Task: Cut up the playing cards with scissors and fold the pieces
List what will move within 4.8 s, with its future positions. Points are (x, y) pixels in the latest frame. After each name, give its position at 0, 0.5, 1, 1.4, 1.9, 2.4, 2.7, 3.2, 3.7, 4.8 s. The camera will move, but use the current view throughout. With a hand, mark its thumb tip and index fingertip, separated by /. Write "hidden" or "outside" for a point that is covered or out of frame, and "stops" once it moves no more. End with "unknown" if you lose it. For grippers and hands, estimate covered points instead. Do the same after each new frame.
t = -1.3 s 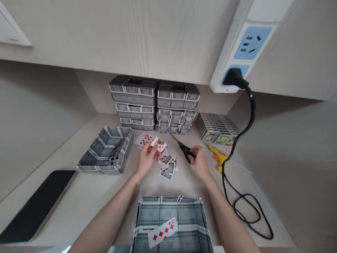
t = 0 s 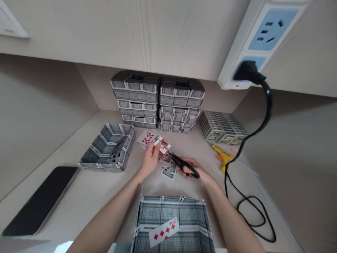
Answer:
black-handled scissors: (180, 162) (180, 162) (179, 162) (179, 162) (178, 162) (177, 163) (177, 163) (177, 163) (184, 149) (184, 150)
left hand: (161, 145)/(159, 149) (161, 146)/(160, 148) (160, 146)/(160, 150) (160, 146)/(160, 152) (160, 145)/(159, 152) (159, 144)/(158, 152) (159, 144)/(158, 151) (159, 144)/(158, 151) (157, 143)/(158, 151) (161, 152)/(159, 140)
right hand: (182, 169)/(174, 162) (185, 168)/(174, 163) (182, 168)/(174, 164) (182, 170)/(174, 165) (180, 171)/(174, 165) (179, 172)/(173, 164) (178, 172)/(173, 164) (177, 171)/(172, 164) (184, 158)/(186, 149) (189, 156)/(187, 152)

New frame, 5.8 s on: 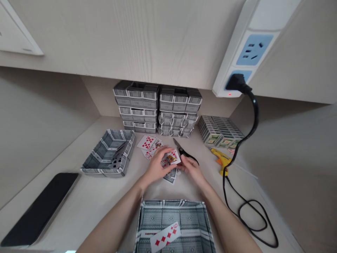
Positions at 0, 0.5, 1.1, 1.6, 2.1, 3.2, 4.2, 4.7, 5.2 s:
red face playing card: (171, 159) (176, 161) (178, 163) (175, 166) (173, 164) stops
left hand: (175, 165)/(173, 151) (178, 170)/(178, 153) (179, 173)/(181, 162) (178, 174)/(181, 160) (177, 167)/(179, 161) (175, 160)/(176, 158) (176, 161)/(177, 161) (174, 159)/(176, 158) (174, 159)/(175, 158)
right hand: (182, 158)/(176, 160) (184, 159)/(178, 157) (184, 160)/(177, 160) (179, 168)/(177, 161) (172, 171)/(179, 163) (173, 167)/(171, 168) (173, 167)/(169, 172) stops

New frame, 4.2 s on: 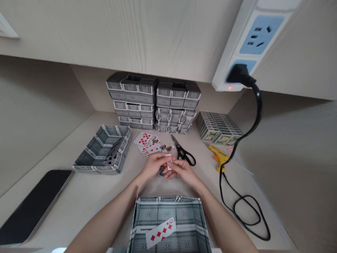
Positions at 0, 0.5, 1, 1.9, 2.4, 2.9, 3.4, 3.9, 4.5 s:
left hand: (173, 158)/(174, 157) (170, 156)/(173, 155) (170, 156)/(171, 155) (170, 156)/(167, 153) (169, 155)/(169, 156) (170, 158)/(171, 159) (170, 161)/(174, 163) (172, 159)/(170, 167) (172, 157)/(170, 167)
right hand: (169, 164)/(165, 169) (170, 164)/(164, 167) (167, 164)/(166, 167) (171, 162)/(171, 159) (172, 160)/(172, 159) (172, 162)/(173, 164) (168, 167)/(171, 174) (168, 165)/(171, 173) (173, 166)/(172, 171)

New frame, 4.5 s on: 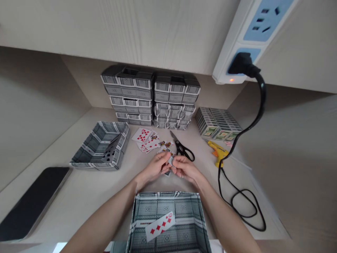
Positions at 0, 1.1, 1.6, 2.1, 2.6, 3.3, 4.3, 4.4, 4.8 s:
black-handled scissors: (180, 146) (180, 146) (180, 146) (180, 146) (180, 148) (183, 144) (177, 154) (174, 156) (172, 158)
red face playing card: (171, 160) (168, 155) (169, 153) (170, 152) (164, 147) (160, 143) (154, 139) (153, 139) (157, 142)
left hand: (170, 153)/(169, 163) (167, 150)/(166, 152) (165, 151)/(170, 145) (169, 152)/(168, 154) (164, 147)/(161, 154) (159, 144)/(158, 149) (153, 140)/(152, 145) (152, 139)/(151, 144) (157, 142)/(156, 146)
right hand: (171, 162)/(171, 167) (173, 155)/(168, 162) (174, 156)/(170, 160) (172, 156)/(171, 156) (185, 155)/(184, 148) (187, 152)/(188, 147) (186, 166)/(174, 150) (186, 168)/(172, 153) (183, 170)/(169, 155)

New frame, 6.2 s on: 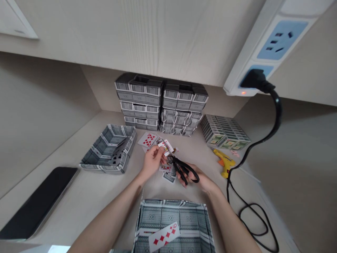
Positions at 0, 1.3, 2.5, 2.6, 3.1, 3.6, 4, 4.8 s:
black-handled scissors: (179, 165) (178, 165) (178, 166) (178, 166) (178, 166) (177, 165) (180, 162) (186, 154)
red face playing card: (166, 148) (165, 148) (165, 148) (165, 148) (165, 149) (164, 149) (164, 150) (166, 156)
left hand: (165, 148)/(163, 153) (164, 148)/(162, 155) (164, 148)/(162, 154) (164, 148)/(162, 154) (165, 148)/(162, 155) (164, 149)/(162, 155) (164, 149)/(163, 155) (170, 158)/(170, 157)
right hand: (192, 175)/(178, 171) (189, 174)/(179, 174) (180, 170)/(180, 178) (180, 170)/(181, 178) (180, 171)/(182, 177) (178, 172)/(182, 177) (181, 168)/(179, 168) (192, 164)/(190, 152)

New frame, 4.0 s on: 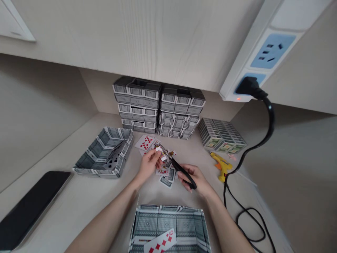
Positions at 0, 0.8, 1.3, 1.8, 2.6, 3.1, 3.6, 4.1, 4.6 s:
black-handled scissors: (177, 166) (183, 158) (186, 157) (186, 157) (189, 158) stops
red face playing card: (161, 154) (164, 160) hidden hidden hidden hidden hidden hidden hidden
left hand: (162, 153)/(160, 159) (167, 162)/(168, 160) (164, 161)/(168, 156) (150, 152)/(149, 147) (172, 164)/(172, 159) (176, 170)/(175, 160) (173, 165)/(171, 163) (173, 166)/(172, 161) (172, 164)/(170, 163)
right hand: (178, 173)/(176, 172) (189, 167)/(187, 155) (191, 165)/(190, 156) (192, 164)/(190, 157) (170, 172)/(181, 153) (172, 171)/(172, 170) (173, 170)/(171, 165) (175, 168)/(174, 164) (175, 168)/(173, 166)

